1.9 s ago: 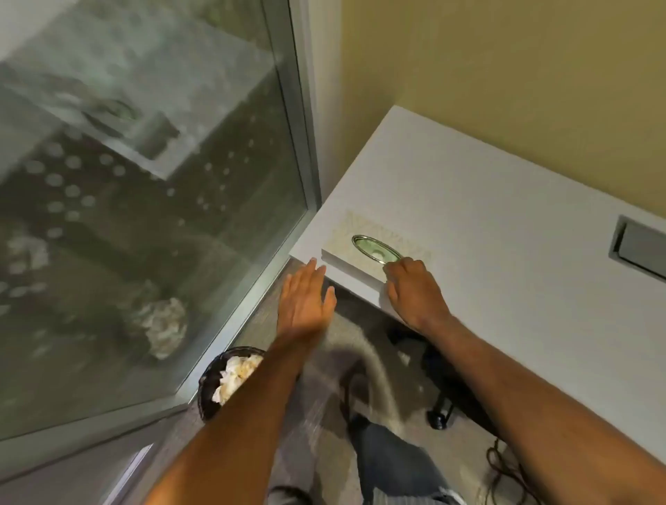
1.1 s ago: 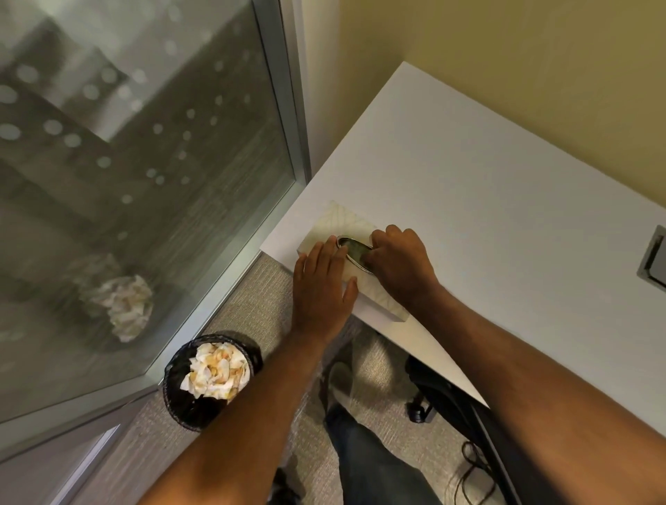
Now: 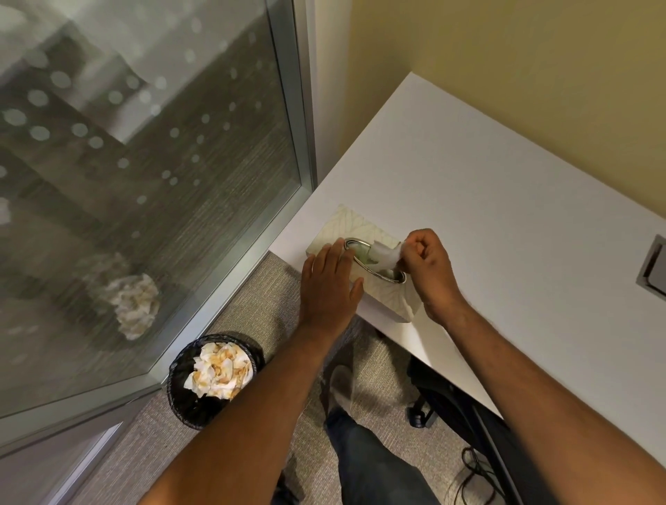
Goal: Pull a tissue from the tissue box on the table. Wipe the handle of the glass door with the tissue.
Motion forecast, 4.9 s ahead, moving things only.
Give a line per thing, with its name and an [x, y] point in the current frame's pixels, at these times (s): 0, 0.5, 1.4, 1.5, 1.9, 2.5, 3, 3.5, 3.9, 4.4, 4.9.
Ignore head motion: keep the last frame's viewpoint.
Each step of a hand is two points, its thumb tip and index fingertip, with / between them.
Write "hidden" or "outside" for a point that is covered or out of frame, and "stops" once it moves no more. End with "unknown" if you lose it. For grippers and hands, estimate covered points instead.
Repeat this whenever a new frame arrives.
white tissue: [385, 255] [328, 295] outside outside outside outside outside outside outside outside outside
left hand: [358, 278]/[348, 249] [315, 276]/[316, 295] outside outside outside outside outside unknown
right hand: [405, 251]/[403, 249] [348, 265]/[342, 259] outside outside outside outside outside outside outside outside outside

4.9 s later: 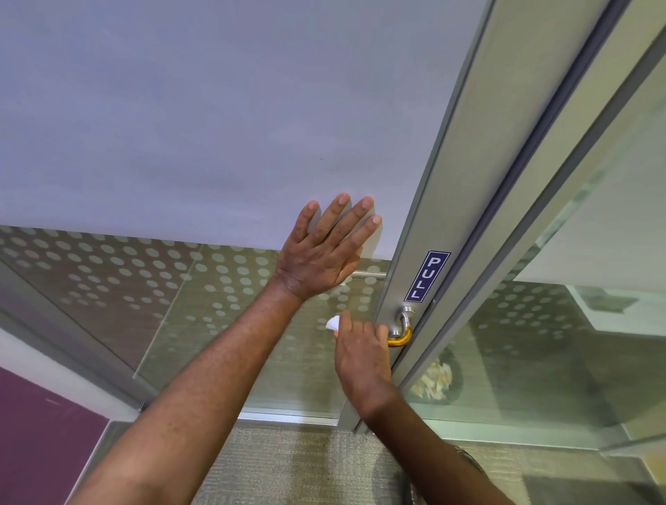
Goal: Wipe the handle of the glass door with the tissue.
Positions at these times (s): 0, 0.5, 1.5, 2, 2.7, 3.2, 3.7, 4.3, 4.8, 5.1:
white tissue: [333, 324] [339, 316] [341, 316] [359, 338] [355, 335] [388, 336] [402, 334] [407, 333] [397, 329] [396, 331]
right hand: [347, 331]/[349, 316] [339, 321]/[344, 322] [337, 316]/[348, 327] [384, 349]/[371, 327] [358, 337]/[369, 342] [398, 350]/[389, 329] [404, 337]/[409, 317] [413, 314]/[403, 322] [402, 319]/[392, 322] [407, 312]/[394, 317]

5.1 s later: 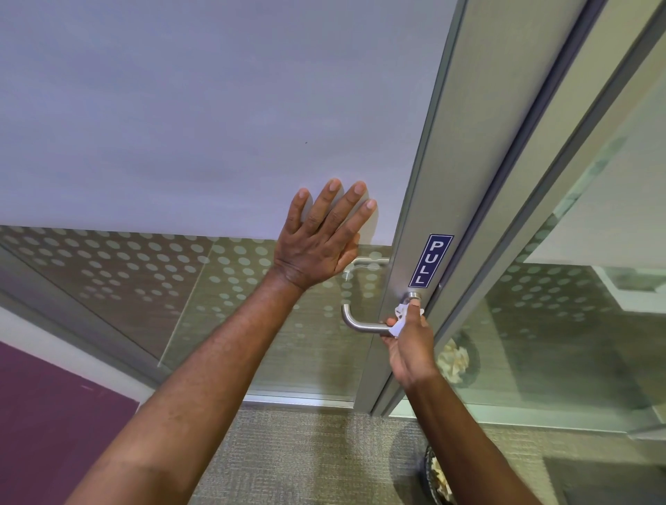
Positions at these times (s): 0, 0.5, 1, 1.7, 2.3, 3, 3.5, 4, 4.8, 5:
white tissue: [401, 319] [398, 319] [407, 311] [376, 325] hidden hidden [389, 319] [406, 310] [402, 320] [402, 317]
right hand: [412, 299]/[399, 304] [408, 313]/[392, 310] [394, 327]/[410, 307] [371, 323]/[386, 327] [337, 305]/[351, 322] [363, 329]/[350, 300] [385, 338]/[393, 317] [398, 324]/[406, 301] [415, 305]/[394, 315] [409, 307]/[397, 317]

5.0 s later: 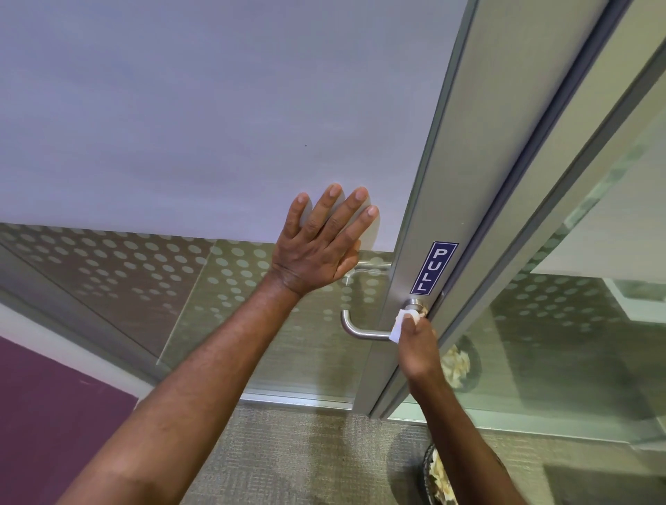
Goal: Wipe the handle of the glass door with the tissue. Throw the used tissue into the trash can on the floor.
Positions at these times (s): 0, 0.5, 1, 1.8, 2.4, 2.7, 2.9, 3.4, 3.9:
white tissue: [403, 324] [409, 321] [398, 329] [379, 328] [403, 328] [411, 327] [410, 327] [449, 357] [534, 435]
left hand: [350, 235]/[365, 199] [350, 235]/[363, 198] [349, 234]/[363, 199] [349, 235]/[364, 199] [348, 233]/[363, 198] [347, 235]/[363, 198] [353, 238]/[363, 198] [417, 288]/[411, 242] [507, 415]/[499, 380]
right hand: [409, 314]/[398, 323] [415, 307]/[398, 318] [398, 326]/[386, 328] [378, 324]/[376, 325] [406, 318]/[402, 321] [414, 318]/[411, 323] [412, 317]/[410, 314] [461, 367]/[456, 351] [543, 443]/[535, 436]

